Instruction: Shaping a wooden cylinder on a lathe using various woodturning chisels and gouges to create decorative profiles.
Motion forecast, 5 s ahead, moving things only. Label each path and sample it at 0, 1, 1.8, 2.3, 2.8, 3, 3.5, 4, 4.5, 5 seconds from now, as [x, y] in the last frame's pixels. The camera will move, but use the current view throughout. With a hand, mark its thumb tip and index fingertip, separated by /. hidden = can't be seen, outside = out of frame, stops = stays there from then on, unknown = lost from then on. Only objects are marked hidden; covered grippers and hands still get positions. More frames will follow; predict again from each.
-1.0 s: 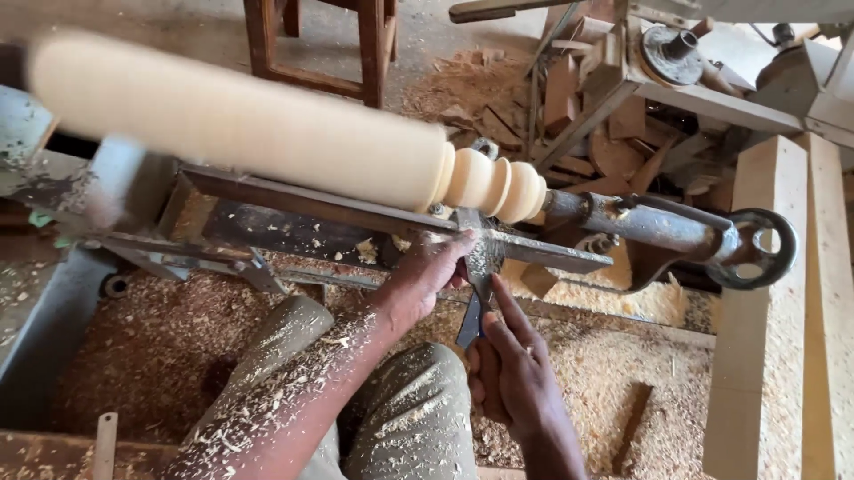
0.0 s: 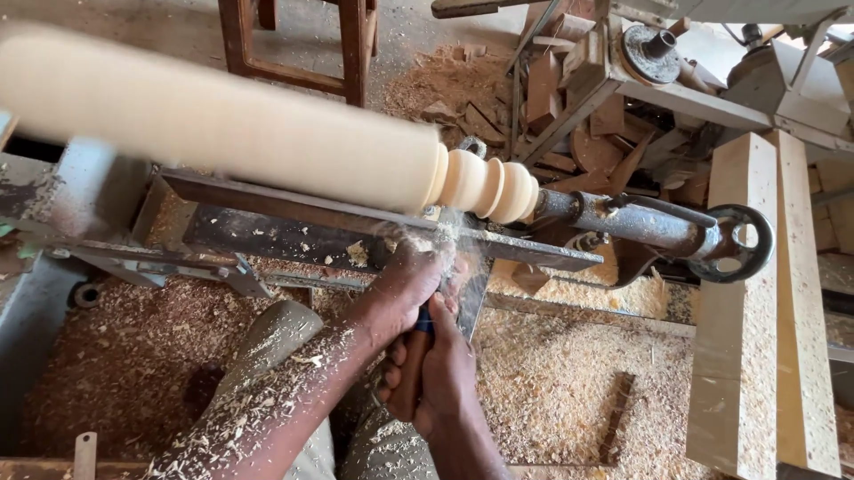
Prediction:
wood-handled turning chisel with blue collar: [426, 312] [376, 292] [451, 315] [478, 317] [440, 312] [433, 310] [401, 296] [380, 288] [375, 294] [387, 294]
left hand: [458, 243]/[460, 265] [431, 246]/[429, 265] [472, 249]/[474, 266] [480, 253]/[489, 273] [463, 246]/[468, 264] [459, 246]/[463, 264] [448, 242]/[447, 242] [442, 243]/[444, 247] [438, 249]/[435, 248] [437, 241]/[439, 242]
right hand: [441, 298]/[408, 340] [391, 283]/[345, 300] [463, 300]/[437, 339] [488, 306]/[466, 340] [454, 301]/[420, 345] [447, 297]/[409, 335] [417, 290]/[374, 321] [398, 276]/[356, 291] [392, 284]/[351, 291] [405, 284]/[360, 304]

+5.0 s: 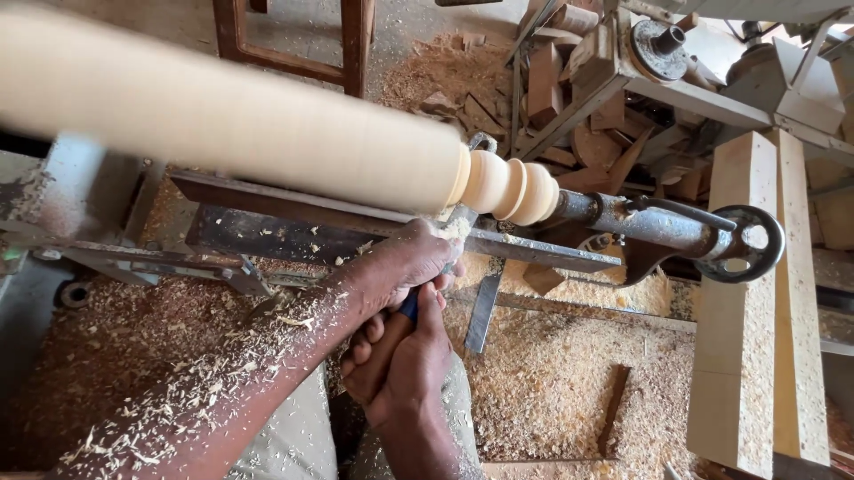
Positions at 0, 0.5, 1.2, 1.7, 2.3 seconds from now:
wood-handled turning chisel with blue collar: [414, 297] [397, 292] [424, 308] [459, 317] [482, 332]
left hand: [463, 243]/[462, 244] [456, 248]/[453, 246] [470, 251]/[468, 262] [485, 255]/[485, 266] [494, 260]/[503, 269]
right hand: [436, 288]/[391, 308] [423, 286]/[374, 303] [449, 297]/[406, 317] [478, 307]/[450, 334] [501, 344]/[501, 303]

